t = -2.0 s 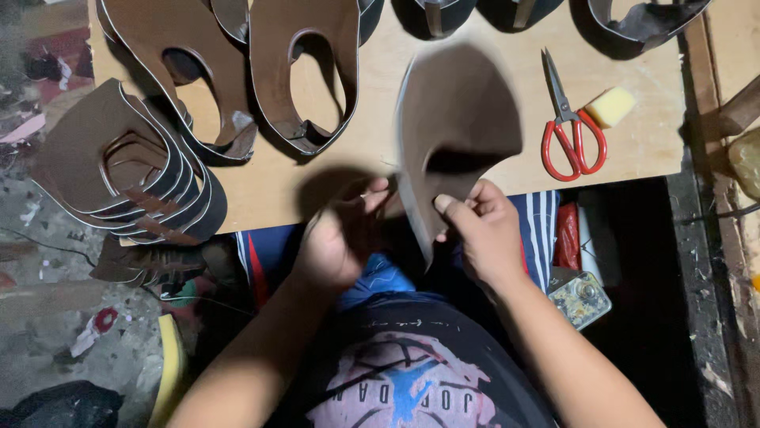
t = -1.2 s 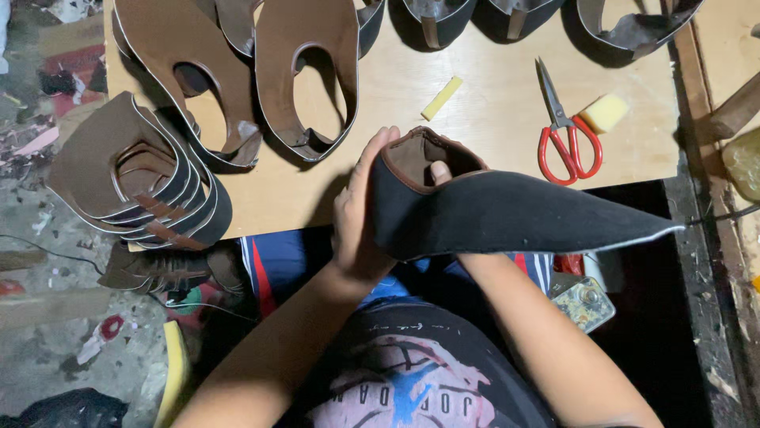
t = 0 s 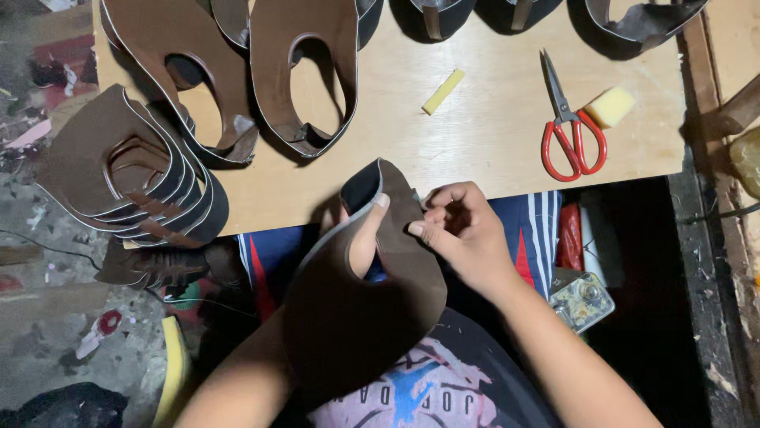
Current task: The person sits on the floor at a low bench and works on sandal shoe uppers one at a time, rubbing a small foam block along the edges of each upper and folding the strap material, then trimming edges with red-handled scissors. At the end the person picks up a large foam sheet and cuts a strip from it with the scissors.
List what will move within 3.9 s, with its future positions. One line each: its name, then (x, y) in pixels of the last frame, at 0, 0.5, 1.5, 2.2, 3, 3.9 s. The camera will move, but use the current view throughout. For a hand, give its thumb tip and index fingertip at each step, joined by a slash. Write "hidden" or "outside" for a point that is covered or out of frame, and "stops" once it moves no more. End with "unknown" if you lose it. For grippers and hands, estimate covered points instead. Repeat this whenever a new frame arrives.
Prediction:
black shoe upper with brown lining: (366, 285) (403, 290) (318, 258) (373, 214) (461, 275) (445, 265)
red-handled scissors: (566, 120) (566, 120) (567, 119) (475, 248) (419, 222) hidden
left hand: (385, 206)/(383, 185) (396, 221)/(386, 205) (372, 206)/(386, 202) (351, 174)/(359, 189) (384, 183)/(378, 193) (369, 180)/(374, 174)
right hand: (415, 228)/(430, 201) (412, 224)/(420, 218) (570, 149)/(593, 126) (493, 280)/(483, 261) (507, 287)/(497, 258) (503, 272)/(496, 245)

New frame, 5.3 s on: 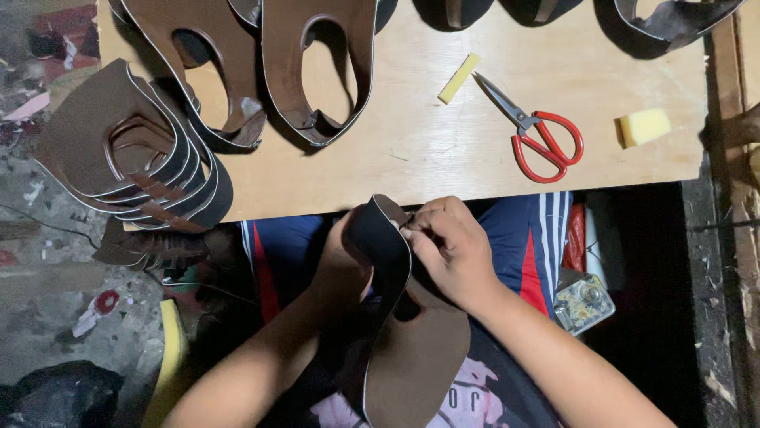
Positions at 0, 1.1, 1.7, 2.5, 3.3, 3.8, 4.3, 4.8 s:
black shoe upper with brown lining: (401, 309) (383, 316) (412, 317) (396, 316) (356, 288) (355, 291) (369, 290) (406, 315)
left hand: (381, 225)/(388, 219) (387, 246)/(390, 240) (391, 243)/(400, 235) (377, 230)/(397, 228) (399, 234)/(399, 227) (401, 227)/(398, 228) (402, 287)/(394, 235) (387, 224)/(399, 220)
right hand: (410, 237)/(417, 230) (404, 255)/(413, 245) (406, 257)/(409, 247) (395, 259)/(408, 246) (408, 247)/(410, 234) (408, 228)/(409, 223) (429, 209)/(423, 204) (411, 238)/(424, 231)

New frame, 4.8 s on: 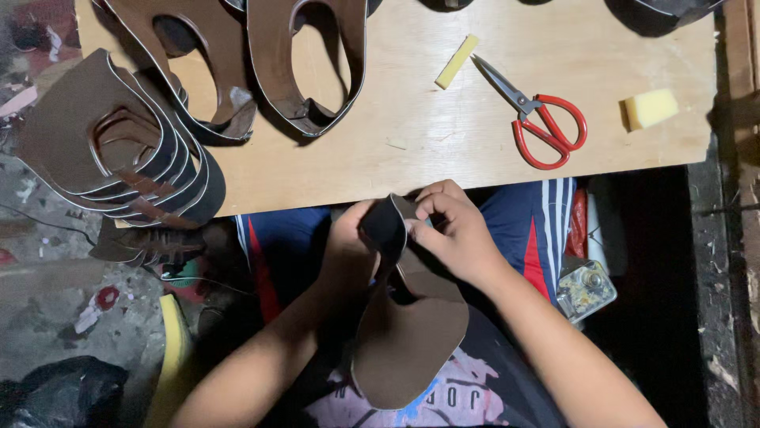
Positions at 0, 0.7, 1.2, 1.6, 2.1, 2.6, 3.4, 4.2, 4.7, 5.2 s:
black shoe upper with brown lining: (406, 307) (415, 310) (422, 322) (419, 320) (414, 324) (419, 319) (418, 315) (420, 312) (423, 308) (409, 319)
left hand: (386, 215)/(397, 211) (395, 219)/(401, 209) (385, 240)/(392, 223) (387, 239)/(390, 225) (399, 249)/(398, 232) (390, 253)/(398, 234) (390, 237)/(389, 219) (403, 248)/(393, 224) (402, 247)/(393, 222) (401, 243)/(407, 230)
right hand: (411, 229)/(423, 222) (415, 227)/(417, 203) (425, 257)/(440, 249) (427, 262)/(436, 256) (426, 263)/(431, 253) (424, 259)/(434, 251) (425, 255)/(430, 253) (426, 264)/(424, 237) (419, 263)/(413, 247) (423, 253)/(431, 239)

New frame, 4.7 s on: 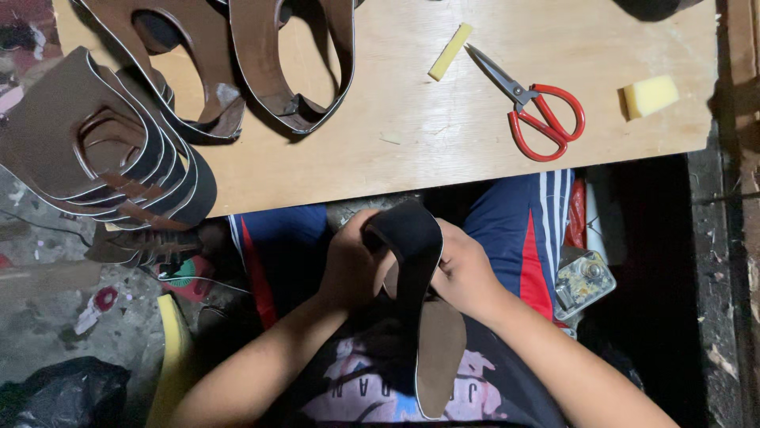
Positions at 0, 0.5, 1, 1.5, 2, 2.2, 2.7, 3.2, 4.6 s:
black shoe upper with brown lining: (422, 303) (407, 314) (395, 289) (371, 299) (424, 257) (472, 245) (480, 92) (478, 158) (398, 303)
left hand: (399, 242)/(389, 218) (398, 238)/(404, 225) (394, 210)/(402, 192) (387, 214)/(404, 201) (408, 236)/(422, 225) (385, 204)/(399, 177) (377, 153)/(381, 137) (398, 188)/(389, 138) (379, 205)/(397, 187)
right hand: (417, 259)/(410, 243) (420, 248)/(428, 233) (424, 226)/(421, 230) (421, 232)/(415, 213) (424, 229)/(424, 206) (444, 207)/(451, 182) (423, 152)/(432, 145) (418, 155)/(409, 148) (411, 211)/(416, 205)

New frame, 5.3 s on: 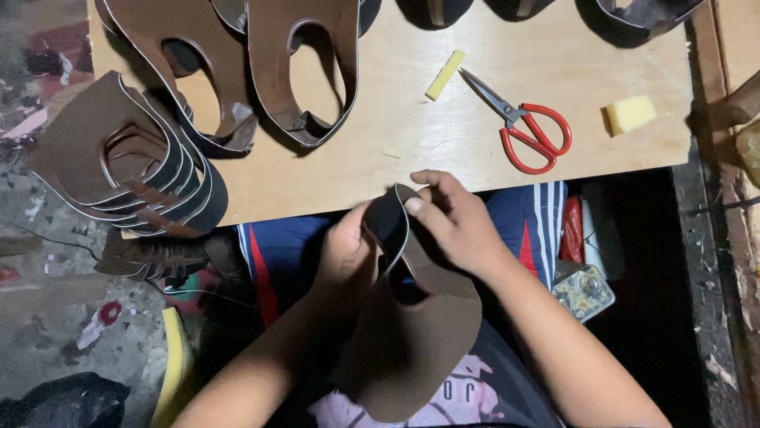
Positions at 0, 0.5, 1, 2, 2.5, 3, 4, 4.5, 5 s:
black shoe upper with brown lining: (410, 307) (403, 322) (407, 310) (430, 215) (441, 175) (442, 153) (408, 286) (392, 279) (359, 283)
left hand: (387, 219)/(401, 212) (398, 233)/(398, 216) (393, 222)/(388, 190) (410, 224)/(432, 203) (408, 232)/(418, 226) (422, 263)/(425, 251) (385, 225)/(395, 212) (385, 229)/(392, 211) (389, 244)/(397, 227)
right hand: (417, 206)/(416, 190) (413, 229)/(418, 220) (419, 207)/(422, 194) (473, 197)/(468, 167) (432, 247)/(433, 211) (446, 242)/(432, 223) (422, 234)/(419, 209) (427, 224)/(424, 225) (415, 231)/(412, 223)

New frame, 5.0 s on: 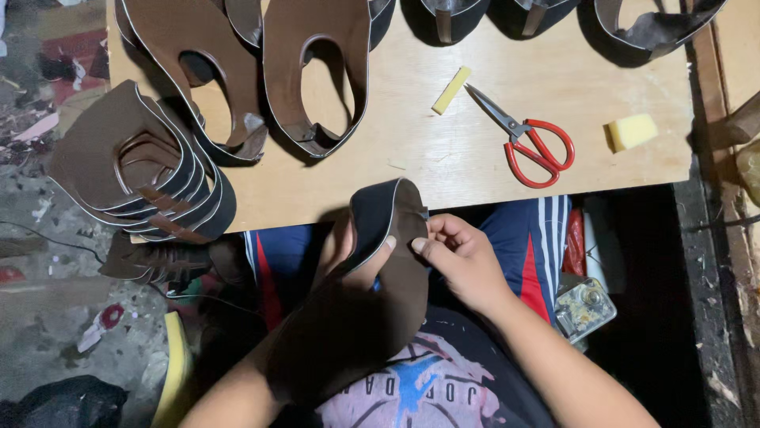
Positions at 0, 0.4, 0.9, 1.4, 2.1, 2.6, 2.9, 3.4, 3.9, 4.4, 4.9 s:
black shoe upper with brown lining: (362, 291) (460, 309) (535, 312) (371, 319) (441, 221) (439, 196) (418, 165) (424, 183) (405, 150) (91, 96) (132, 110)
left hand: (393, 254)/(401, 237) (396, 252)/(417, 228) (410, 268)/(412, 227) (391, 241)/(398, 230) (420, 275)/(447, 241) (411, 283)/(414, 264) (399, 261)/(409, 240) (389, 238)/(399, 238) (359, 231)/(332, 189) (71, 176)/(43, 162) (171, 179)/(152, 172)
right hand: (418, 241)/(416, 233) (443, 236)/(471, 202) (448, 234)/(461, 207) (421, 255)/(421, 228) (456, 227)/(497, 204) (449, 250)/(474, 218) (487, 232)/(469, 202) (430, 275)/(433, 262) (418, 276)/(396, 252) (452, 239)/(451, 225) (462, 237)/(463, 226)

